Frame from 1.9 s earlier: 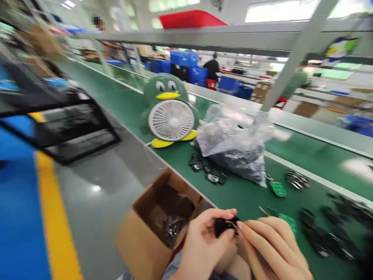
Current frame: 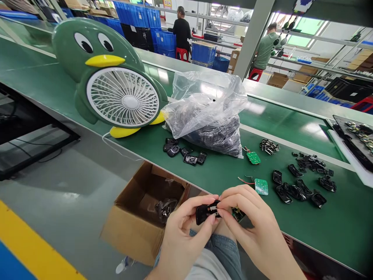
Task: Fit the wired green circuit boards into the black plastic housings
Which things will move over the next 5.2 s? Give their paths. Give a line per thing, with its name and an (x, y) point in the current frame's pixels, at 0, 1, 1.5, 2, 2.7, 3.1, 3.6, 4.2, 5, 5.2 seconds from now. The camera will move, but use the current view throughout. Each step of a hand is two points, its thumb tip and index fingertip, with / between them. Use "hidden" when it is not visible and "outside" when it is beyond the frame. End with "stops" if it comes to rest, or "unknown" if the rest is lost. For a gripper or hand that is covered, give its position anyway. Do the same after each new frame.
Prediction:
black plastic housing: (206, 212) (207, 213) (210, 213) (210, 215) (208, 217) (209, 219) (209, 218) (209, 220) (206, 215) (205, 211)
wired green circuit board: (238, 213) (238, 216) (241, 215) (242, 215) (242, 218) (242, 219) (245, 224) (244, 221) (239, 222) (238, 222)
left hand: (217, 215)/(215, 202) (215, 210)/(215, 205) (218, 212)/(218, 202) (220, 215)/(217, 202) (218, 213)/(217, 204) (218, 216)/(218, 206) (216, 214)/(218, 205) (219, 217)/(219, 207) (210, 212)/(214, 205) (209, 210)/(211, 204)
right hand: (224, 206)/(222, 216) (225, 209)/(221, 212) (225, 207)/(223, 212) (227, 210)/(224, 214) (226, 214)/(222, 217) (226, 213)/(222, 216) (226, 214)/(223, 219) (228, 215)/(226, 219) (227, 216)/(220, 201) (226, 214)/(218, 208)

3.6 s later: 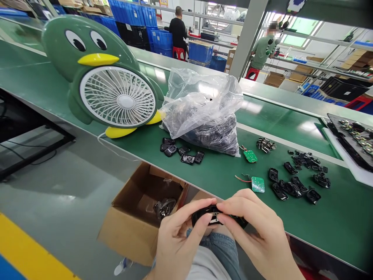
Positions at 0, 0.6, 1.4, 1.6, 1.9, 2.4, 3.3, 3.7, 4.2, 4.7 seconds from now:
black plastic housing: (205, 215) (204, 217) (202, 213) (201, 209) (199, 207) (201, 209) (200, 197) (204, 195) (210, 199) (207, 201)
wired green circuit board: (240, 221) (239, 218) (234, 218) (234, 219) (233, 219) (235, 210) (228, 207) (235, 200) (238, 198) (235, 200)
left hand: (212, 211)/(214, 203) (215, 214)/(215, 205) (207, 210)/(210, 203) (205, 208)/(207, 202) (207, 204)/(204, 199) (209, 206)/(207, 196) (206, 192)/(203, 186) (210, 191)/(208, 186) (215, 196)/(211, 185) (215, 198)/(211, 192)
right hand: (222, 211)/(218, 216) (223, 212)/(221, 216) (222, 213)/(215, 198) (221, 211)/(214, 206) (224, 210)/(216, 210) (220, 204)/(216, 210) (224, 195)/(216, 196) (222, 192)/(218, 194) (223, 189)/(224, 202) (227, 196)/(224, 206)

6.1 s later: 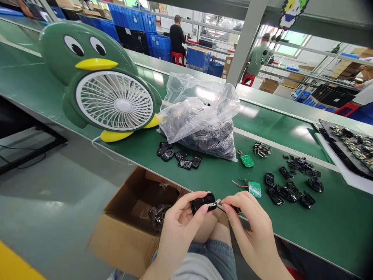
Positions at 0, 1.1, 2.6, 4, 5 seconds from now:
black plastic housing: (203, 204) (202, 208) (202, 209) (205, 209) (206, 212)
left hand: (208, 203)/(208, 195) (207, 208)/(207, 198) (206, 209)/(208, 198) (207, 211)/(212, 205) (207, 214)/(210, 201)
right hand: (227, 206)/(223, 210) (217, 208)/(216, 209) (221, 205)/(215, 211) (222, 206)/(216, 209) (217, 204)/(211, 205)

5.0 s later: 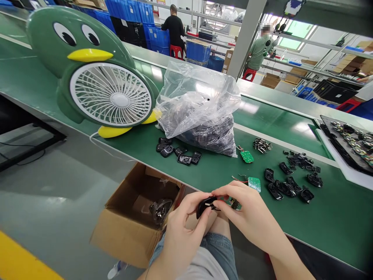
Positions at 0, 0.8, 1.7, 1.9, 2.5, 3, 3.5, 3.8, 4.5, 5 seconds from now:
black plastic housing: (206, 206) (190, 235) stops
wired green circuit board: (234, 204) (207, 238) (206, 243) (206, 243) stops
left hand: (207, 209)/(209, 196) (195, 237)/(193, 226) (195, 231)/(194, 229) (195, 231)/(193, 229) (195, 233)/(193, 230) (195, 232)/(193, 229) (195, 232)/(194, 230) (196, 232)/(194, 229) (195, 232)/(194, 229) (195, 239)/(194, 230)
right hand: (217, 199)/(211, 199) (199, 233)/(194, 235) (197, 237)/(193, 231) (198, 236)/(195, 234) (198, 235)/(195, 237) (199, 235)/(195, 240) (198, 236)/(196, 242) (198, 235)/(196, 238) (198, 235)/(194, 234) (198, 236)/(194, 236)

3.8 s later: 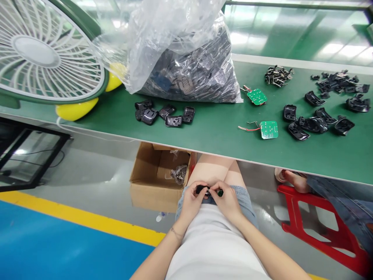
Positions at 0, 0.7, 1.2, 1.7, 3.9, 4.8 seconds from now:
black plastic housing: (202, 190) (202, 190) (202, 191) (203, 190) hidden (227, 162)
wired green circuit board: (220, 193) (220, 192) (219, 192) (220, 192) hidden (255, 164)
small black plastic clip: hidden hidden hidden hidden (343, 78) (279, 140)
right hand: (212, 189)/(211, 193) (212, 190)/(209, 189) (213, 190)/(209, 191) (212, 189)/(209, 190) (338, 77)/(341, 86) (283, 139)/(272, 140)

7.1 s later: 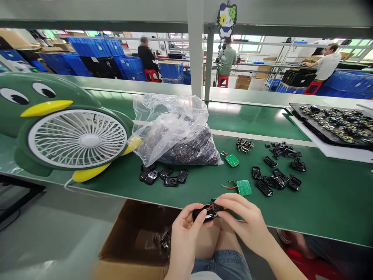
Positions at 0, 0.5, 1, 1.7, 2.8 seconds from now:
black plastic housing: (203, 215) (204, 218) (202, 219) (203, 222) (200, 227)
wired green circuit board: (216, 209) (219, 217) (218, 215) (226, 218) (228, 226)
left hand: (206, 210)/(202, 207) (205, 213)/(204, 208) (208, 216)/(205, 209) (210, 221)/(205, 214) (210, 226)/(205, 217)
right hand: (221, 212)/(214, 205) (212, 221)/(205, 215) (210, 223)/(202, 214) (217, 227)/(212, 216) (216, 233)/(207, 224)

